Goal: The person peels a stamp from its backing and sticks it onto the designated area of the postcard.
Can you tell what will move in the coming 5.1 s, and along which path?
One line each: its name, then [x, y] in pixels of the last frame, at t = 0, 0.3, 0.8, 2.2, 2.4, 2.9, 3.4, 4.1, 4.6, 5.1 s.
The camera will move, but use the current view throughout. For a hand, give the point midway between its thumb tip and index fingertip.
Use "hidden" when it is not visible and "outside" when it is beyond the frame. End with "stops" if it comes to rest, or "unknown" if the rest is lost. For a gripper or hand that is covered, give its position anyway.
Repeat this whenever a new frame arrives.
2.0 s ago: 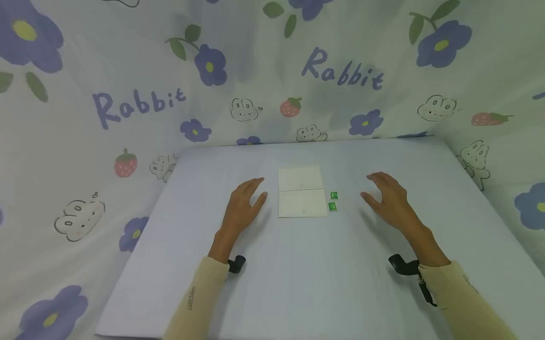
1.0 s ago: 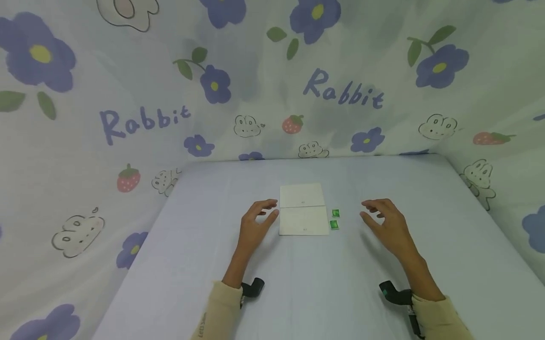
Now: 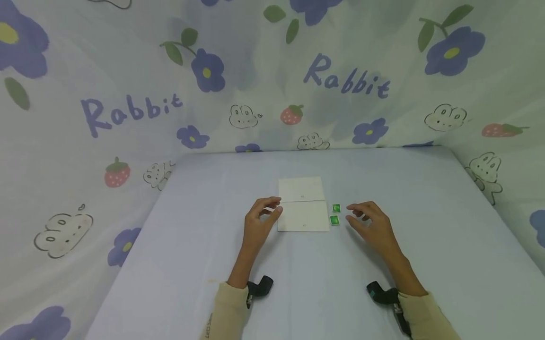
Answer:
left hand: [272, 204] [273, 205] [276, 207] [281, 210] [282, 209] [285, 211] [287, 213] [290, 214] [293, 217] [298, 220]
right hand: [339, 215] [338, 218] [334, 219] [331, 220] [333, 220] [336, 219] [336, 220] [332, 221] [329, 222] [326, 223]

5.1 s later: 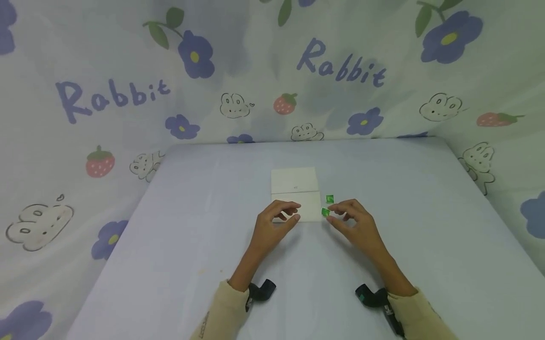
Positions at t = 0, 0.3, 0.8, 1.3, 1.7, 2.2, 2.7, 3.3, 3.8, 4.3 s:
green postage stamp: [325, 212] [324, 214] [320, 216] [318, 217] [316, 220] stops
left hand: [291, 212] [294, 213] [298, 216] [301, 220] [303, 223] [303, 226] [299, 221] stops
right hand: [320, 216] [319, 217] [316, 220] [314, 223] [311, 225] [310, 225] [316, 224] [312, 226] [313, 229] [314, 230]

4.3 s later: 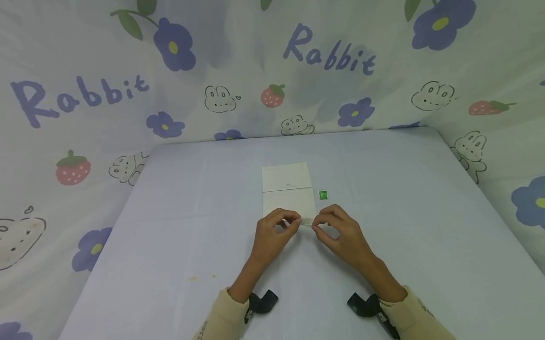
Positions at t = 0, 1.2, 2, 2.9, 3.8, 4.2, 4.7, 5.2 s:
green postage stamp: [306, 222] [300, 218] [300, 217] [307, 220] [310, 220] [317, 212] [321, 206] [320, 201]
clear stamp backing film: [308, 227] [320, 223] [326, 221] hidden hidden hidden hidden hidden
left hand: [292, 220] [287, 218] [287, 217] [292, 220] [294, 223] [283, 210] [270, 198] [259, 188]
right hand: [305, 230] [318, 221] [325, 217] [304, 224] [307, 222] [315, 215] [319, 208] [318, 203]

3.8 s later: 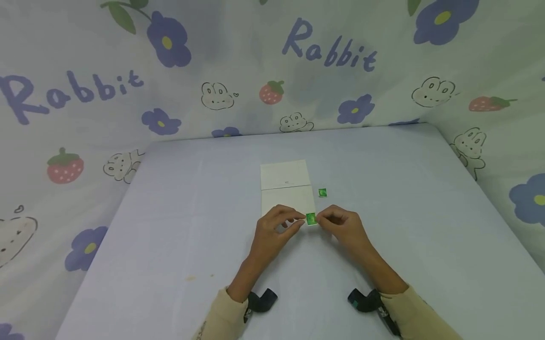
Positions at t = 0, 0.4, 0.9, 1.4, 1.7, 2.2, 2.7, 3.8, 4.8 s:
green postage stamp: [311, 219] [318, 211] [321, 204] [320, 200] [319, 196] [319, 192] [317, 186] [312, 174] [306, 166]
left hand: [295, 222] [283, 209] [270, 197] [258, 187] [256, 184] stops
right hand: [308, 221] [316, 214] [319, 207] [318, 202] [316, 198] [316, 193] [314, 187] [309, 175] [304, 166]

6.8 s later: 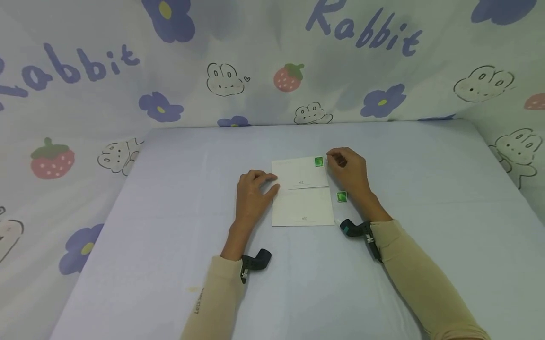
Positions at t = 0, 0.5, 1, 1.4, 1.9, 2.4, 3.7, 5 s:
right hand: [320, 155] [311, 165] [312, 161] [309, 168] [312, 161] [310, 166] [320, 169] [324, 177]

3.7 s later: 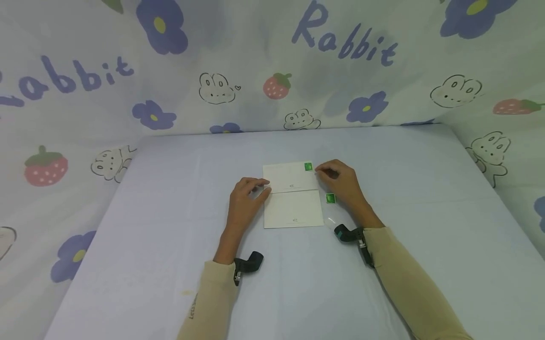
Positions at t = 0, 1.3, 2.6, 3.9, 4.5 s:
right hand: [309, 172] [313, 180] [317, 185] [322, 192] [324, 195]

